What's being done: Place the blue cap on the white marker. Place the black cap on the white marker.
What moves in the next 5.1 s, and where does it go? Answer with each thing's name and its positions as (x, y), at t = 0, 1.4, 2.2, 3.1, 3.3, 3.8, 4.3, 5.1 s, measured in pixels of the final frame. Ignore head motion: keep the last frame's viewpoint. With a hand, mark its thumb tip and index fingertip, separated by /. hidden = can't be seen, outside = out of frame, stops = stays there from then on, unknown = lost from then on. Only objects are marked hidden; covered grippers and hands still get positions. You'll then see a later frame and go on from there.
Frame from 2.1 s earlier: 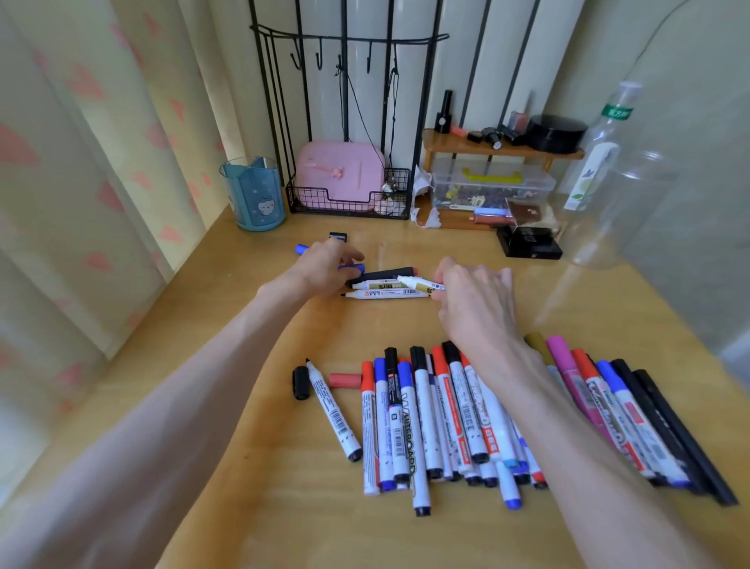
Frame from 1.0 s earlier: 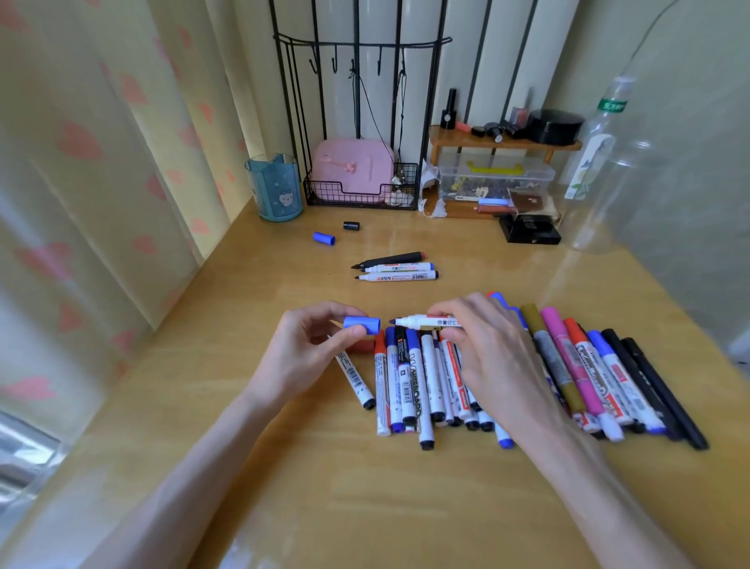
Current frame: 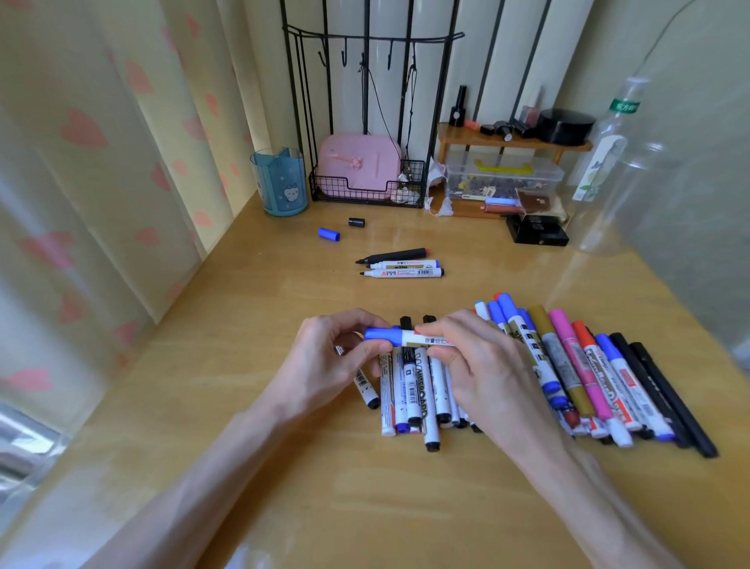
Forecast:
blue marker cap: (383, 337) hidden (458, 321) stops
white marker with gold label and blue end: (438, 341) (466, 375) stops
short black marker cap: (356, 222) (356, 222) (356, 224) (366, 316) (368, 325) (367, 330) (373, 340) (402, 309)
white marker with zigzag logo: (403, 272) (403, 272) (401, 275) (430, 308) (427, 326) (421, 333) (421, 340) (451, 337)
left hand: (387, 340)/(389, 333) (342, 277)/(353, 261) (357, 226)/(358, 210) (359, 323)/(356, 315) (360, 333)/(357, 322) (362, 338)/(368, 322) (369, 342)/(380, 334) (384, 325)/(385, 279)
right hand: (438, 348)/(424, 332) (411, 289)/(410, 276) (410, 277)/(408, 263) (445, 321)/(442, 306) (457, 338)/(446, 322) (465, 345)/(439, 327) (443, 346)/(434, 336) (447, 342)/(458, 337)

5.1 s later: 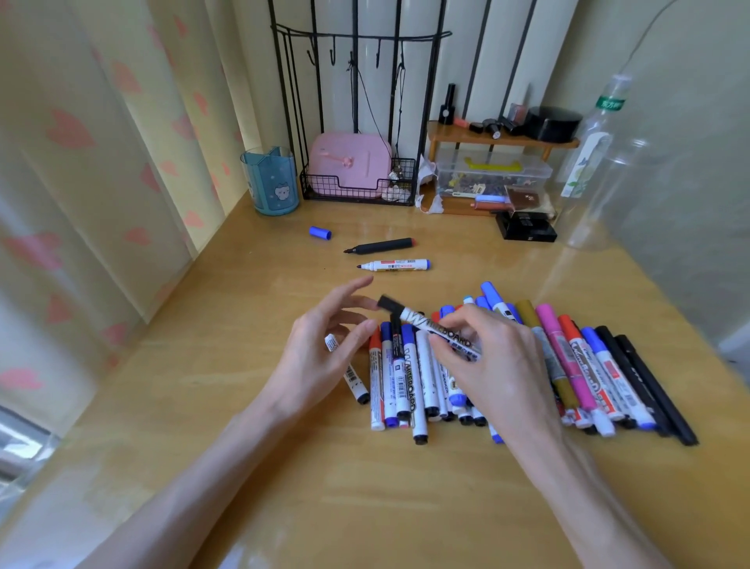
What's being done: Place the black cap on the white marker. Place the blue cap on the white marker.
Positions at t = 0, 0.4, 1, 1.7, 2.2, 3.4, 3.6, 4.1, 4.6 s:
short black marker cap: (390, 305) (456, 305) stops
white marker with zigzag logo: (438, 332) (465, 334) hidden hidden hidden hidden hidden hidden hidden
blue marker cap: (320, 232) (320, 232) (320, 232) (318, 240) (330, 280) (368, 331) (370, 335) (370, 339) (373, 332)
white marker with gold label and blue end: (396, 265) (396, 265) (396, 265) (393, 280) (408, 283) (423, 328) (423, 333) (414, 343) (428, 335)
left hand: (373, 322)/(372, 276) (366, 326)/(378, 304) (326, 285)/(337, 266) (310, 244)/(312, 234) (324, 291)/(330, 275) (369, 336)/(375, 319) (373, 341)/(379, 322) (369, 336)/(381, 326) (376, 338)/(380, 326)
right hand: (434, 337)/(445, 333) (459, 331)/(470, 318) (404, 283)/(407, 259) (397, 283)/(399, 268) (412, 291)/(412, 269) (443, 334)/(430, 314) (435, 338)/(425, 318) (427, 347)/(422, 322) (429, 341)/(421, 315)

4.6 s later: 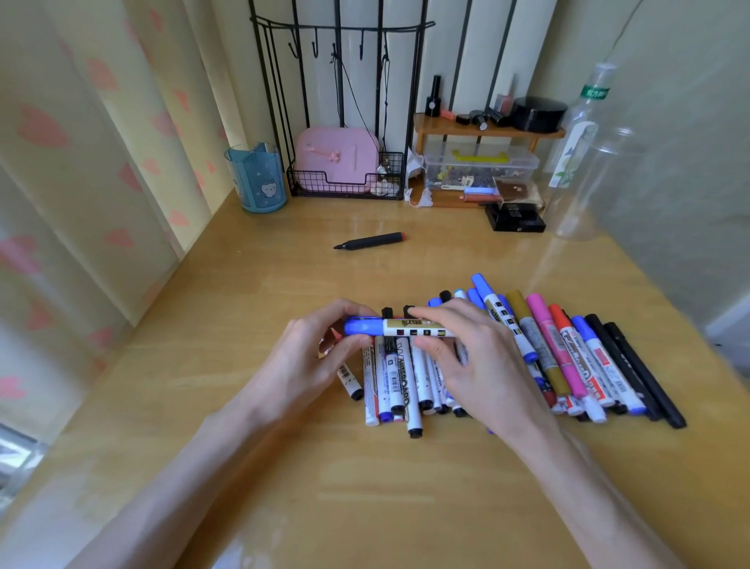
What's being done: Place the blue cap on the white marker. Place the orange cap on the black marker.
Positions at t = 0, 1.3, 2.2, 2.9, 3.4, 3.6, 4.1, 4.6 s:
blue marker cap: (364, 327) (439, 283) hidden hidden hidden hidden hidden (454, 289)
white marker with gold label and blue end: (420, 328) (474, 318) hidden hidden hidden hidden hidden hidden
black marker with orange end: (371, 241) (371, 241) (371, 241) (371, 241) (363, 260) (352, 270) (425, 288) (424, 316)
left hand: (368, 333)/(372, 321) (375, 325)/(377, 290) (368, 328)/(380, 316) (308, 296)/(318, 280) (295, 304)/(303, 288) (315, 324)/(313, 311) (354, 345)/(350, 331) (359, 329)/(353, 321)
right hand: (421, 335)/(413, 309) (456, 314)/(466, 303) (451, 305)/(454, 292) (355, 275)/(358, 228) (367, 270)/(364, 255) (358, 272)/(356, 263) (427, 298)/(421, 285) (430, 323)/(423, 314)

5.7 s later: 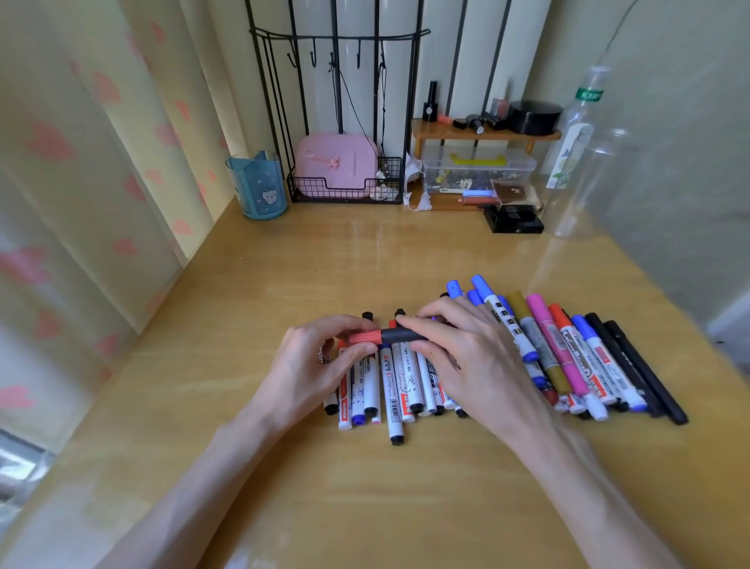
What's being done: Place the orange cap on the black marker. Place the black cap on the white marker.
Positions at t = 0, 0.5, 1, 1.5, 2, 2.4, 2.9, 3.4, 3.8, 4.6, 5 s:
orange marker cap: (364, 338) (366, 337) (359, 337) (395, 297) (393, 306) (391, 314) (389, 322) stops
black marker with orange end: (408, 334) (399, 336) (394, 336) (408, 355) (407, 362) (406, 367) (404, 374) stops
black cap with clip: (309, 343) (309, 343) (309, 343) (309, 343) (306, 347) (289, 330) (345, 318) (365, 330) (379, 346) (375, 351) (375, 376)
white marker with black tip: (330, 399) (330, 399) (330, 399) (330, 399) (330, 399) (309, 354) (441, 304) (476, 319) (446, 333) (426, 357) (471, 391)
left hand: (374, 344)/(375, 328) (372, 335)/(374, 328) (364, 335)/(370, 321) (307, 315)/(303, 306) (312, 350)/(306, 334) (291, 337)/(276, 331) (346, 317)/(354, 315) (370, 337)/(379, 328) (389, 359)/(389, 333) (382, 354)/(385, 339) (386, 389)/(386, 365)
right hand: (419, 343)/(409, 314) (413, 339)/(408, 324) (398, 341)/(396, 325) (390, 322)/(398, 294) (326, 364)/(342, 354) (313, 352)/(340, 362) (448, 309)/(441, 289) (494, 324)/(478, 302) (478, 340)/(458, 315) (441, 365)/(431, 338) (493, 394)/(479, 377)

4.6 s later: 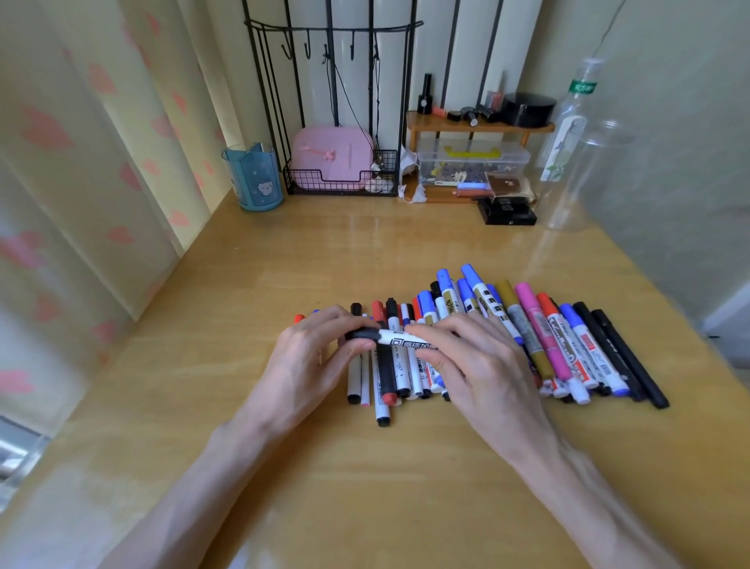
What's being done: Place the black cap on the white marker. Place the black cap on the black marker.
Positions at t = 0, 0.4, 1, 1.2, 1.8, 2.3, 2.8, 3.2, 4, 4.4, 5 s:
black cap with clip: (363, 336) (363, 360) (416, 431) stops
white marker with black tip: (412, 341) (457, 376) (482, 420) stops
all-black marker: (634, 364) (634, 364) (634, 364) (634, 364) (634, 364) (641, 351) (507, 342) (419, 343) (469, 340) (487, 332) (488, 341)
plain black marker cap: (600, 317) (600, 317) (600, 317) (600, 317) (600, 317) (615, 318) (445, 336) (408, 338) (340, 341) (339, 344) (337, 348)
left hand: (370, 338)/(373, 325) (372, 371)/(373, 349) (430, 455)/(416, 410) (441, 425)/(427, 389) (478, 351)/(473, 329) (494, 352)/(494, 331) (466, 349)/(465, 326) (389, 330)/(373, 352) (347, 344)/(347, 330) (425, 392)/(418, 370) (416, 430)/(414, 412)
right hand: (427, 349)/(418, 323) (476, 376)/(464, 360) (504, 431)/(501, 402) (516, 418)/(513, 394) (660, 360)/(654, 346) (642, 360)/(653, 356) (528, 349)/(515, 334) (440, 345)/(434, 329) (467, 348)/(467, 326) (479, 335)/(477, 316) (481, 342)/(479, 323)

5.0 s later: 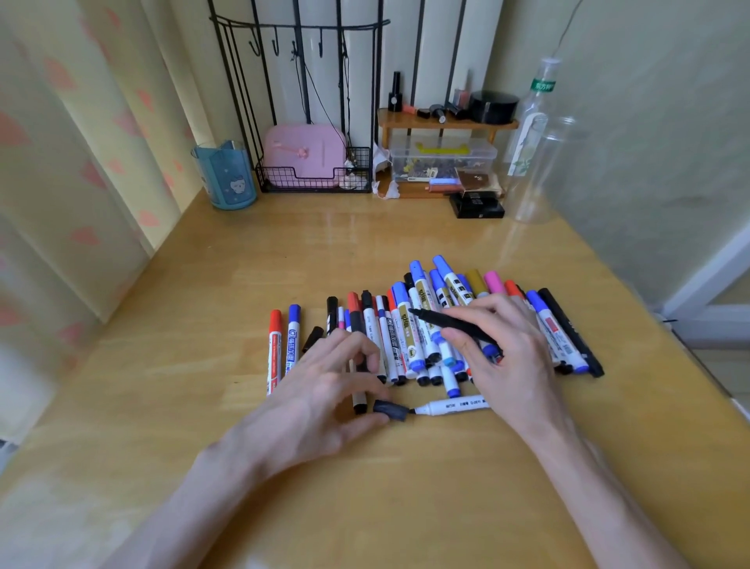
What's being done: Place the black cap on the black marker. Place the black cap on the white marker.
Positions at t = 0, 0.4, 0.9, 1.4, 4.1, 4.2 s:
black cap with clip: (391, 411) (359, 342) (366, 340) (367, 343) (556, 299) (556, 299)
white marker with black tip: (457, 405) (457, 405) (457, 405) (457, 405) (455, 398) (450, 379)
all-black marker: (457, 326) (423, 339) (409, 340) (404, 344) (586, 337) (586, 337)
left hand: (391, 413)/(389, 397) (360, 352)/(353, 341) (362, 346)/(358, 345) (364, 347)/(367, 344) (313, 338)/(298, 325) (317, 340)/(300, 330)
right hand: (451, 327)/(449, 309) (433, 339)/(424, 328) (418, 343)/(412, 325) (419, 347)/(410, 330) (430, 413)/(435, 395) (423, 394)/(427, 375)

